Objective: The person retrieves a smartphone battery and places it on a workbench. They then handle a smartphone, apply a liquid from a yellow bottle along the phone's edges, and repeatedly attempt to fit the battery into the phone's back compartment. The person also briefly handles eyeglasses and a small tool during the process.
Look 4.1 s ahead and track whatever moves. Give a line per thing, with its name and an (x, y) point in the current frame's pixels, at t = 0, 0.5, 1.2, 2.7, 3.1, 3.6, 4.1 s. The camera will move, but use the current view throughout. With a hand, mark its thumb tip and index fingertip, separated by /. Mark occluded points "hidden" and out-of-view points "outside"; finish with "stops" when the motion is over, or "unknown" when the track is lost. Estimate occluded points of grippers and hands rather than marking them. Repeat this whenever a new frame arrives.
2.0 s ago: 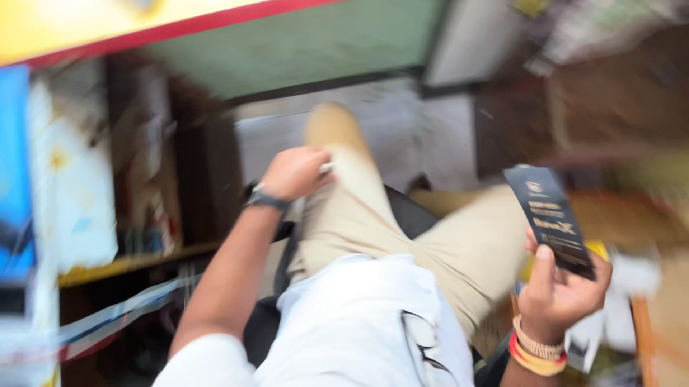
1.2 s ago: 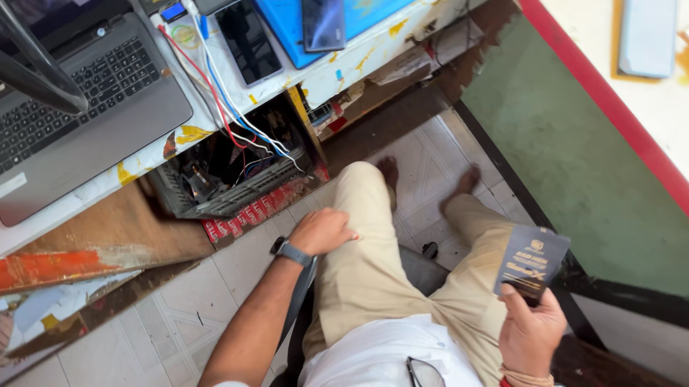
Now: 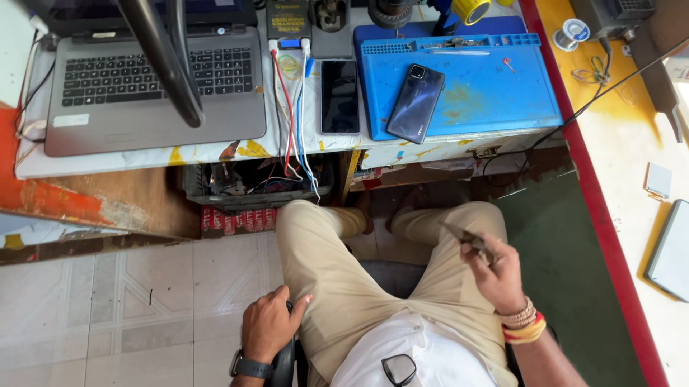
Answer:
black screen protector card with gold lettering: (470, 241) (467, 230) (419, 218) (485, 100) (501, 95) (504, 99) (504, 99)
dark blue Oppo smartphone: (416, 103) (416, 103) (418, 103) (375, 179) (386, 161) (425, 129) (394, 110)
left hand: (308, 296)/(285, 304) (319, 268)/(306, 266) (430, 130)/(397, 86) (373, 179)/(366, 158) (384, 164)/(372, 142) (397, 131)/(396, 107) (399, 115)/(385, 99)
right hand: (468, 251)/(462, 244) (455, 249)/(440, 241) (418, 232)/(421, 224) (495, 110)/(514, 96) (497, 115)/(530, 98) (448, 133)/(435, 114) (429, 126)/(422, 127)

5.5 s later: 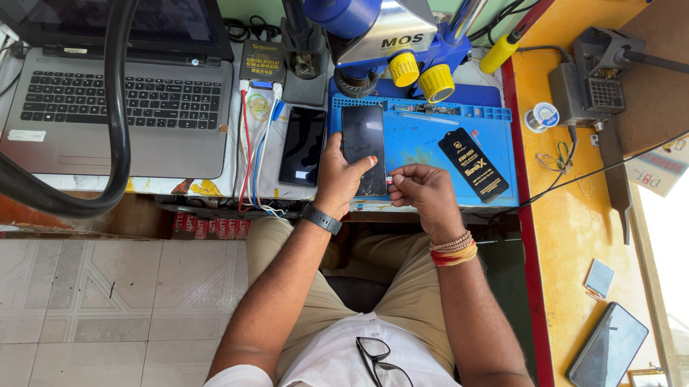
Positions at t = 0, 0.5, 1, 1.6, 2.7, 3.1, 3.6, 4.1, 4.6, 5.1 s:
black screen protector card with gold lettering: (473, 164) (473, 164) (473, 164) (473, 164) (472, 162) (473, 161) (480, 158) (486, 176) (446, 151) (432, 148)
dark blue Oppo smartphone: (364, 151) (365, 150) (368, 152) (366, 152) (363, 154) (340, 157) (331, 160) (355, 155) (364, 150) (364, 149)
small SIM tray with red and white cards: (391, 181) (391, 181) (391, 183) (403, 149) (400, 130) stops
left hand: (374, 156)/(361, 134) (374, 157)/(362, 134) (378, 161)/(365, 135) (378, 160)/(363, 135) (367, 147)/(362, 137) (330, 140)/(345, 135) (312, 134)/(343, 121) (326, 135)/(363, 121) (339, 131)/(347, 119) (344, 132)/(349, 119)
right hand: (396, 177)/(391, 175) (392, 178)/(392, 177) (396, 180)/(392, 178) (403, 144)/(409, 140) (473, 180)/(504, 163) (471, 187)/(507, 167) (483, 181)/(513, 166) (449, 191)/(452, 185) (404, 168)/(411, 160) (402, 162)/(409, 155)

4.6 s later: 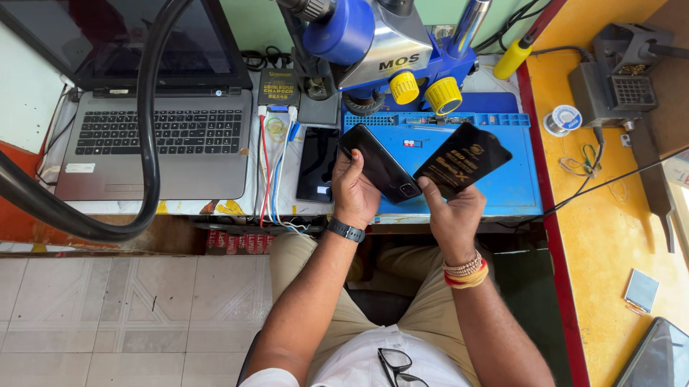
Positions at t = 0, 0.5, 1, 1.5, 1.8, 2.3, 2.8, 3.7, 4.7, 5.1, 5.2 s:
black screen protector card with gold lettering: (462, 160) (448, 158) (449, 156) (446, 156) (446, 157) (444, 163) (441, 152) (424, 157) (382, 202) (377, 202) (376, 201)
left hand: (355, 147)/(362, 134) (360, 147)/(364, 134) (361, 147)/(366, 134) (361, 147)/(365, 135) (360, 148)/(365, 135) (365, 149)/(367, 135) (372, 150)/(375, 136) (376, 150)/(376, 135) (373, 159)/(376, 149) (376, 161)/(379, 156) (380, 161)/(379, 155)
right hand: (421, 179)/(428, 170) (419, 173)/(425, 166) (419, 171)/(425, 164) (418, 170)/(424, 163) (417, 170)/(424, 162) (414, 168)/(423, 161) (404, 154)/(413, 148) (406, 150)/(412, 146) (394, 172)/(401, 163) stops

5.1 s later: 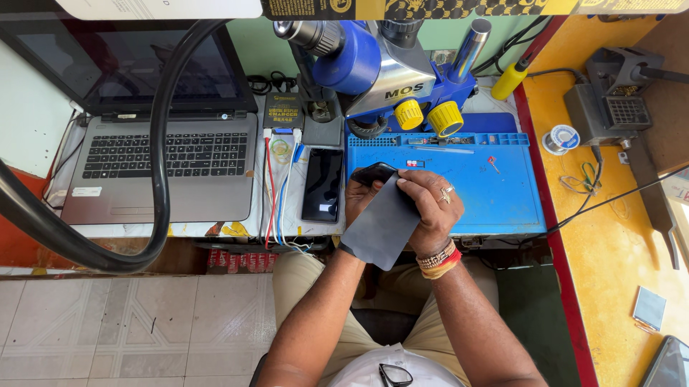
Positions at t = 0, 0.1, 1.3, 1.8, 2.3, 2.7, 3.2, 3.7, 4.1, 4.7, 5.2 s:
black screen protector card with gold lettering: (382, 223) (381, 221) (437, 186) (492, 155) (497, 172) (488, 169) (497, 187) stops
dark blue Oppo smartphone: (378, 176) (378, 177) (386, 178) (401, 179) (404, 180) (357, 183) (343, 181) (354, 183) (378, 186) (380, 190) (383, 192)
black-framed eyeglasses: (395, 377) (395, 377) (395, 377) (395, 377) (395, 377) (395, 377) (395, 377) outside outside (518, 332) (473, 295)
left hand: (379, 180)/(381, 175) (383, 180)/(381, 174) (390, 184)/(388, 173) (404, 176)/(401, 169) (406, 179)/(401, 171) (336, 170)/(330, 158) (324, 169)/(327, 150) (336, 171)/(330, 159) (367, 175)/(339, 147) (374, 183)/(343, 160) (394, 220)/(385, 214)
right hand: (395, 191)/(402, 183) (396, 192)/(403, 182) (409, 178)/(414, 169) (426, 169)/(439, 156) (429, 170)/(439, 163) (445, 197)/(463, 185) (444, 213)/(496, 197) outside outside (572, 367)/(545, 319) (519, 309)/(498, 272)

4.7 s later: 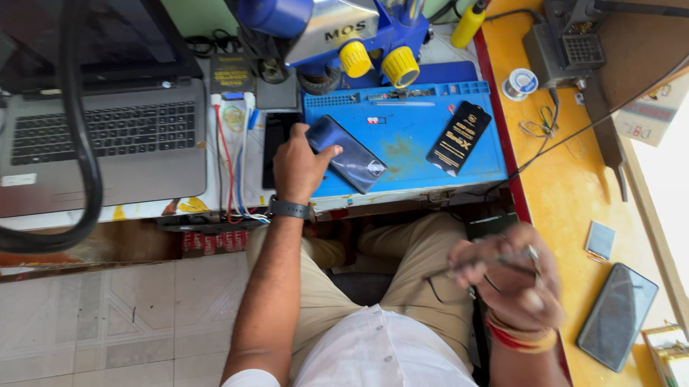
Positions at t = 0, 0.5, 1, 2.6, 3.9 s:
black-framed eyeglasses: (482, 275) (441, 247) (389, 245) hidden hidden
left hand: (341, 147)/(307, 127) (362, 182)/(353, 177) (355, 231)/(347, 229) outside outside/(397, 347)
right hand: (531, 301)/(506, 261) (484, 255)/(464, 222) (432, 247)/(433, 210) outside (356, 194)/(388, 137)

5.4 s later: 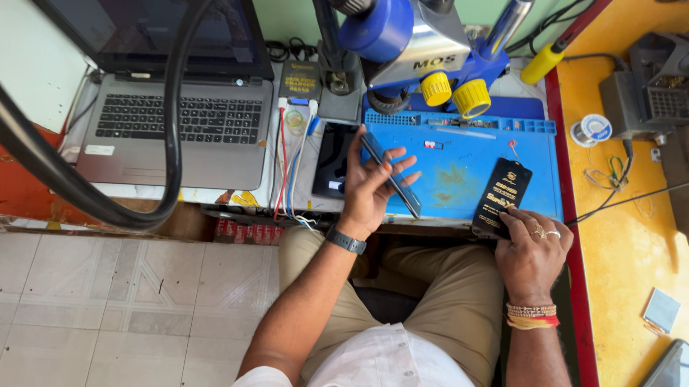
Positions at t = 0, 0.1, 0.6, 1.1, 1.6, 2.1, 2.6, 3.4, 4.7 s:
black screen protector card with gold lettering: (502, 198) (503, 202) (460, 263) (454, 316) (479, 243) (407, 251) (405, 250) (401, 247) (414, 243)
left hand: (386, 166)/(366, 128) (372, 161)/(364, 127) (364, 139)/(377, 133) (361, 150)/(365, 143) (352, 159)/(358, 157) (348, 166)/(356, 161) (350, 166)/(356, 160) (353, 169)/(357, 163) (383, 174)/(375, 169)
right hand: (507, 229)/(504, 212) (520, 234)/(512, 221) (479, 281)/(485, 276) (466, 332)/(471, 323) (437, 216)/(446, 212) (418, 219)/(424, 211) (416, 221)/(424, 212) (418, 218)/(423, 208) (429, 212)/(430, 204)

